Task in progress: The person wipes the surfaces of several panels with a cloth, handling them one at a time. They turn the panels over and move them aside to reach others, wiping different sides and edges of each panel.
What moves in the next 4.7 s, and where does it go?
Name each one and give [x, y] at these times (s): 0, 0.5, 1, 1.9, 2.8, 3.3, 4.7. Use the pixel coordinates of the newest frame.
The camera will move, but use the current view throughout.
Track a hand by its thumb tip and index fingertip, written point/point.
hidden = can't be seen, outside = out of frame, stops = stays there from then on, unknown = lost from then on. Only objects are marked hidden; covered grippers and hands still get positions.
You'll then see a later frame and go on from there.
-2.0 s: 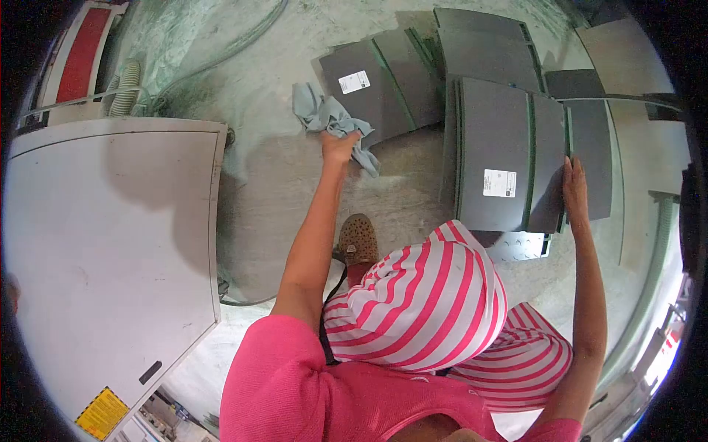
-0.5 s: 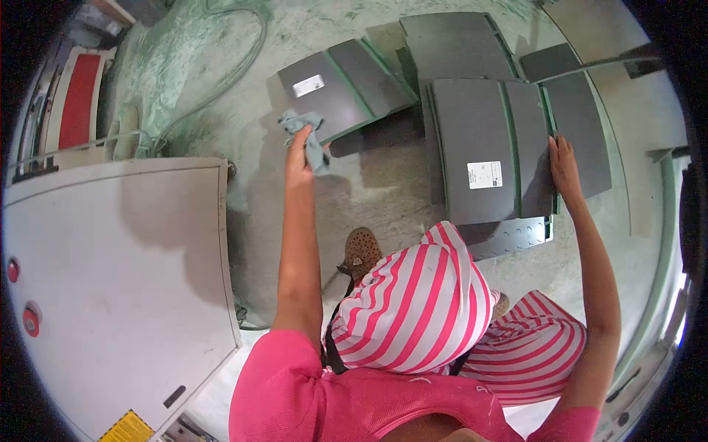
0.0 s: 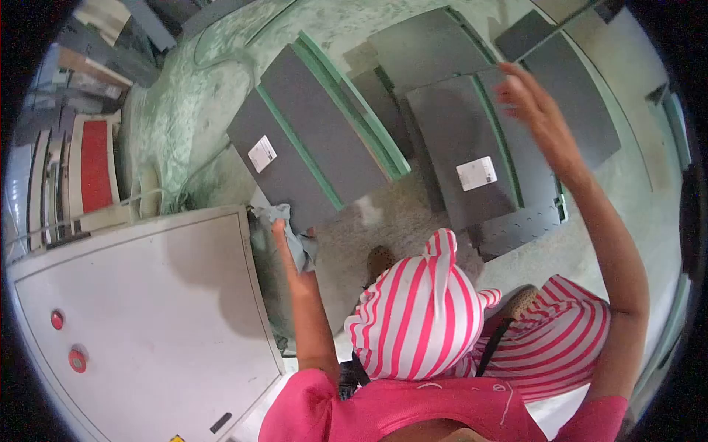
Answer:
light blue-grey cloth: [290, 230] [346, 207] [368, 193] [415, 192] [328, 142] [326, 109] [400, 172]
dark grey panel with green middle strip: [312, 135] [415, 128] [447, 133] [476, 149] [476, 144] [480, 141] [461, 149]
left hand: [278, 220]/[281, 203] [347, 200]/[353, 180] [381, 209]/[381, 194] [430, 200]/[418, 182] [359, 150]/[341, 135] [350, 106]/[330, 95] [399, 169]/[402, 157]
right hand: [515, 84]/[503, 72] [522, 107]/[475, 120] [518, 132]/[506, 135] [536, 143]/[536, 147] [538, 142]/[543, 134] stops

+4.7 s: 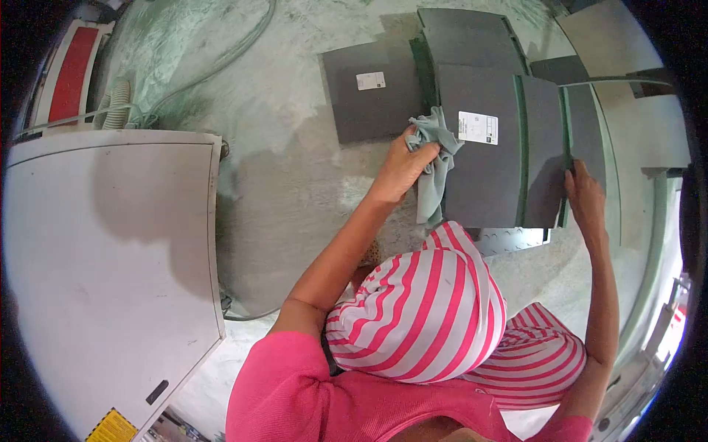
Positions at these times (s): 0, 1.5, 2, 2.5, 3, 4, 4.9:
light blue-grey cloth: [435, 149] [343, 67] [379, 60] [393, 165] [472, 209] [471, 217] [469, 236]
dark grey panel with green middle strip: [504, 149] [404, 88] [417, 104] stops
dark grey panel with green middle strip: hidden [520, 155] [520, 155] [520, 155] [514, 157] [524, 161] [557, 176]
left hand: [438, 145]/[439, 134] [354, 74]/[337, 61] [397, 71]/[396, 51] [399, 173]/[389, 163] [494, 182]/[480, 182] [497, 189]/[475, 192] [505, 212]/[489, 207]
right hand: [570, 172]/[575, 167] [423, 128]/[420, 98] [528, 274]/[523, 243] [563, 275]/[561, 244] [579, 201]/[580, 193] [586, 202]/[586, 190] [623, 218]/[619, 194]

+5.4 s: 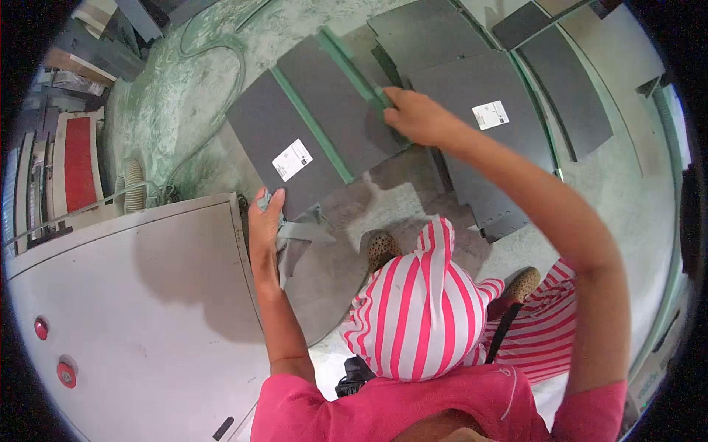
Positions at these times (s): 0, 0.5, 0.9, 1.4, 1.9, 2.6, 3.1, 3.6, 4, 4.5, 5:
light blue-grey cloth: [288, 227] [324, 191] [334, 190] [363, 137] [520, 40] [566, 66] [550, 146] [478, 70] [489, 141] [512, 178] [524, 129]
dark grey panel with green middle strip: [315, 124] [346, 111] [350, 105] [371, 109] stops
left hand: [280, 186]/[280, 185] [321, 156]/[319, 153] [331, 151]/[325, 152] [314, 71]/[323, 75] [421, 26]/[399, 27] [585, 84]/outside [547, 143]/[544, 114] [476, 72]/[473, 46] [478, 142]/[486, 115] [509, 181]/[506, 148] [524, 129]/[516, 100]
right hand: [383, 112]/[390, 104] [383, 109]/[397, 112] [375, 116]/[400, 100] [398, 180]/[395, 119] [571, 55]/[549, 42] [580, 72]/[554, 48] [561, 119]/[563, 113] [555, 140]/[555, 139] [553, 137]/[558, 140] [557, 141]/[559, 141] [549, 138]/[556, 142]

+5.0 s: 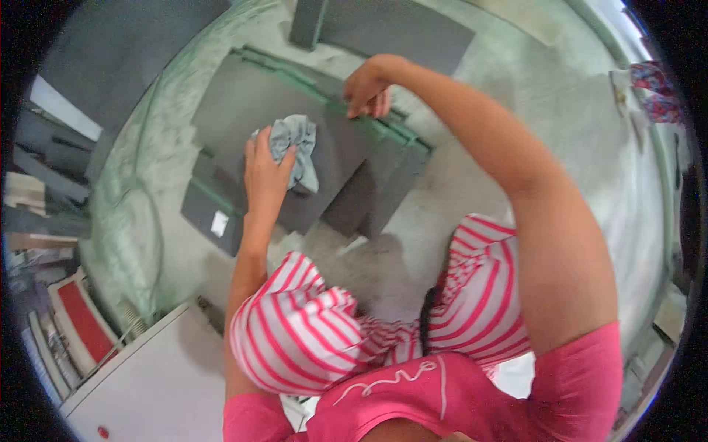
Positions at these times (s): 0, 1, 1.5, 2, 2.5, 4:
light blue-grey cloth: [294, 146] [267, 193] [266, 192] [261, 195] [231, 211] [194, 243]
plain dark grey labelled panel: [304, 149] [303, 156] [298, 153] [288, 155] [249, 179] [208, 199]
left hand: [292, 148]/[269, 130] [259, 191]/[249, 182] [258, 191]/[254, 179] [250, 194]/[251, 185] [211, 221]/[216, 210] [179, 249]/[175, 246]
right hand: [347, 118]/[366, 112] [342, 112]/[354, 115] [343, 111]/[356, 109] [309, 91]/[322, 100] [265, 116]/[287, 121] [225, 226]/[214, 191]

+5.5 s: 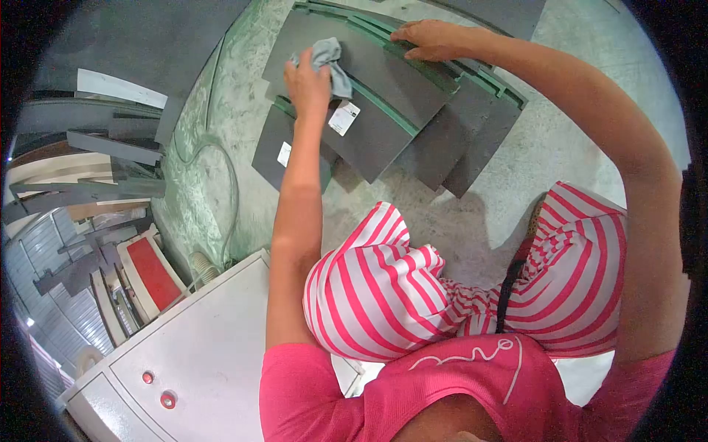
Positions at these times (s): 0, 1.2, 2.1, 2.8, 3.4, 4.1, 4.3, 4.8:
light blue-grey cloth: [327, 64] [353, 167] [286, 228] [260, 217] [425, 60] [384, 61] [407, 105] [330, 90]
dark grey panel with green middle strip: [376, 105] [361, 97] [282, 174] [291, 151] stops
left hand: [325, 69]/[311, 48] [340, 163]/[338, 153] [278, 227]/[279, 222] [251, 214]/[245, 209] [421, 73]/[409, 43] [382, 89]/[382, 59] [397, 135]/[409, 107] [340, 112]/[331, 89]
right hand: [411, 54]/[394, 36] [413, 50]/[414, 41] [297, 145]/[294, 137] [313, 139]/[303, 128] [461, 54]/[466, 51] [455, 67]/[469, 55] [454, 65]/[466, 56] [436, 48]/[456, 44]

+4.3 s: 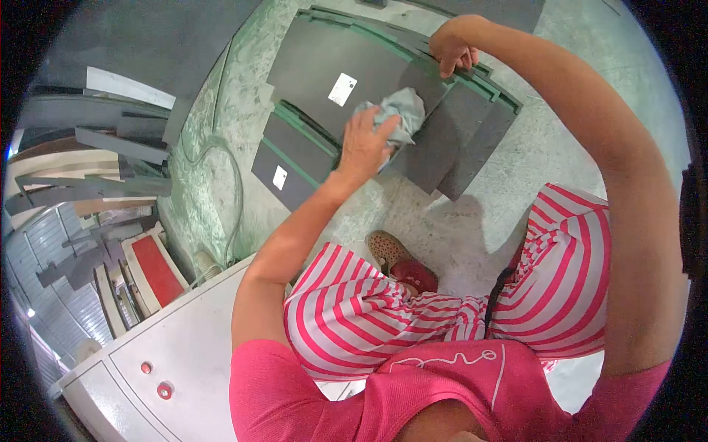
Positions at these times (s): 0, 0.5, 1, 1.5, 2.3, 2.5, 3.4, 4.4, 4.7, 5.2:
light blue-grey cloth: [398, 117] [325, 101] [360, 175] [361, 170] [354, 170] [352, 171] [267, 224] [282, 215] [225, 205] [307, 64]
plain dark grey labelled panel: [371, 97] [371, 97] [371, 97] [380, 96] [376, 94] [379, 94] [288, 149] [296, 158] [305, 162] [305, 162]
left hand: [389, 146]/[399, 119] [335, 122]/[326, 101] [359, 182]/[354, 163] [353, 163]/[363, 161] [354, 161]/[358, 157] [346, 161]/[353, 159] [264, 215]/[269, 210] [277, 208]/[280, 205] [216, 194]/[216, 188] [304, 54]/[295, 47]
right hand: [445, 76]/[458, 66] [427, 60]/[447, 54] [405, 55]/[429, 53] [418, 57]/[436, 53] [416, 46]/[422, 40] [412, 41]/[427, 40] [284, 119]/[305, 111] [319, 143]/[315, 136] [324, 145]/[345, 137] outside

